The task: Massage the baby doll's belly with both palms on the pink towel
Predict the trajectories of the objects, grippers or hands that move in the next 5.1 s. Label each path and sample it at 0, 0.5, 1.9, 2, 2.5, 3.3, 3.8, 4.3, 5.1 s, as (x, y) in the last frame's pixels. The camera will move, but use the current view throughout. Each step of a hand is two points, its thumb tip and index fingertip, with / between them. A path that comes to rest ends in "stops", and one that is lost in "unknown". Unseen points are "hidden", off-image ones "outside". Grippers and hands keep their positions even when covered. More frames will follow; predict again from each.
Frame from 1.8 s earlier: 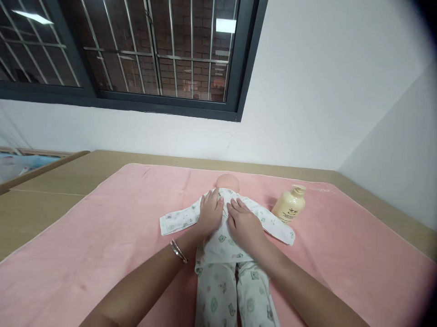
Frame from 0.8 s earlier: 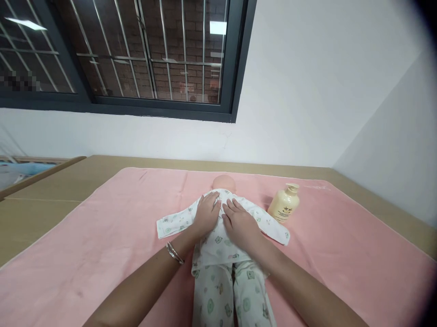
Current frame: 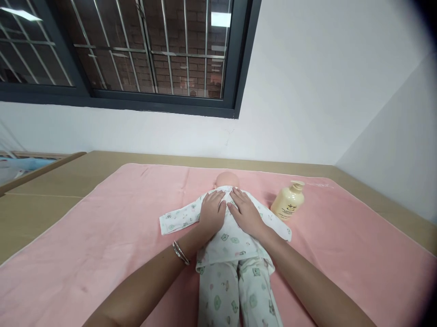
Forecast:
left hand: (223, 201)/(227, 193) (223, 201)/(227, 193) (221, 199)/(220, 184) (221, 199)/(219, 184) (247, 224)/(246, 205) (275, 164)/(282, 170) (243, 188)/(253, 192) (229, 191)/(244, 191) (245, 204)/(279, 205)
right hand: (229, 203)/(228, 191) (229, 203)/(228, 191) (229, 206)/(227, 192) (231, 203)/(229, 189) (278, 203)/(267, 181) (301, 189)/(291, 178) (281, 183)/(289, 187) (267, 190)/(277, 180) (232, 281)/(238, 213)

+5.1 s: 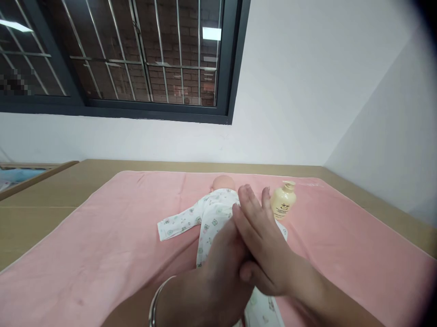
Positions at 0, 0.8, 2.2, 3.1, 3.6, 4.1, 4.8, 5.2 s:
baby doll in white patterned pajamas: (215, 234) (215, 234) (230, 244) (227, 244) (227, 244) (231, 244) stops
right hand: (232, 273)/(234, 209) (227, 247)/(231, 201) (230, 202)/(234, 193) (224, 214)/(222, 200) (226, 216)/(225, 201) (232, 209)/(233, 197) (230, 204)/(233, 194) (231, 203)/(232, 194)

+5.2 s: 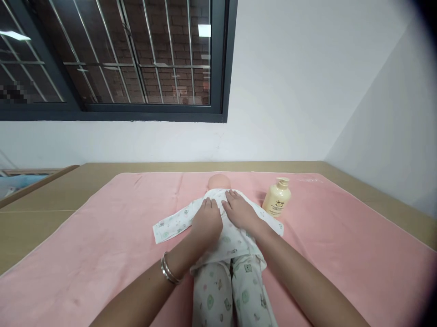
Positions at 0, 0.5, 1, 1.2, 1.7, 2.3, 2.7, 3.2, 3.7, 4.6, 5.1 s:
left hand: (216, 212)/(215, 200) (215, 203)/(211, 194) (216, 200)/(213, 195) (215, 199)/(210, 192) (217, 206)/(213, 196) (214, 200)/(212, 191) (219, 211)/(219, 201) (214, 201)/(214, 193) (217, 205)/(214, 195) (217, 204)/(215, 195) (220, 210)/(221, 202)
right hand: (224, 202)/(226, 193) (221, 214)/(221, 202) (223, 211)/(223, 199) (221, 210)/(222, 202) (224, 202)/(227, 192) (223, 206)/(225, 195) (228, 200)/(225, 195) (219, 214)/(220, 202) (223, 203)/(226, 194) (225, 207)/(225, 196) (227, 200)/(233, 189)

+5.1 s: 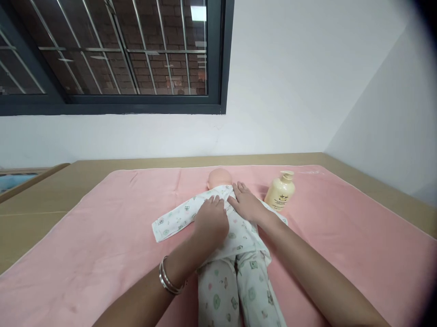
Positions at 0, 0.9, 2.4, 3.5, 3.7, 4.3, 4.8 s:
left hand: (222, 207)/(222, 199) (220, 199)/(216, 189) (223, 207)/(222, 194) (217, 197)/(212, 189) (223, 209)/(222, 197) (218, 200)/(216, 190) (216, 200)/(212, 190)
right hand: (228, 196)/(234, 184) (226, 208)/(225, 194) (225, 197)/(224, 187) (223, 209)/(222, 197) (230, 195)/(228, 187) (224, 200)/(228, 188) (228, 196)/(227, 184)

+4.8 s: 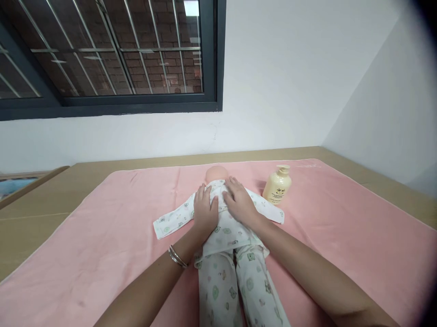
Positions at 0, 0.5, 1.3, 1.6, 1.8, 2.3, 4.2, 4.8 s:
left hand: (215, 196)/(211, 186) (215, 197)/(215, 188) (214, 198)/(216, 189) (215, 198)/(217, 188) (219, 200)/(218, 189) (264, 156)/(272, 159) unknown
right hand: (225, 191)/(225, 180) (224, 194)/(220, 182) (223, 197)/(222, 186) (223, 197)/(222, 186) (226, 201)/(222, 190) (281, 170)/(277, 158) outside outside/(174, 317)

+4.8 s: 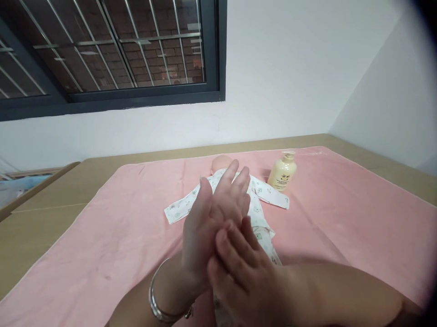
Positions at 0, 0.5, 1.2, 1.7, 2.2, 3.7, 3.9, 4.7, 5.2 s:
baby doll in white patterned pajamas: (250, 211) (250, 211) (231, 220) (231, 218) (231, 219) stops
left hand: (208, 172)/(241, 168) (230, 169)/(243, 168) (220, 181)/(221, 173) (221, 181)/(221, 172) (221, 181)/(220, 173) (224, 184)/(221, 175) (225, 186)/(220, 176) (223, 183)/(220, 173) (227, 189)/(223, 181)
right hand: (208, 315)/(194, 273) (225, 191)/(223, 165) (224, 193)/(219, 180) (225, 192)/(218, 181) (233, 188)/(237, 178) (230, 183)/(228, 176) (231, 181)/(228, 172) (230, 187)/(228, 177) (232, 181)/(230, 173)

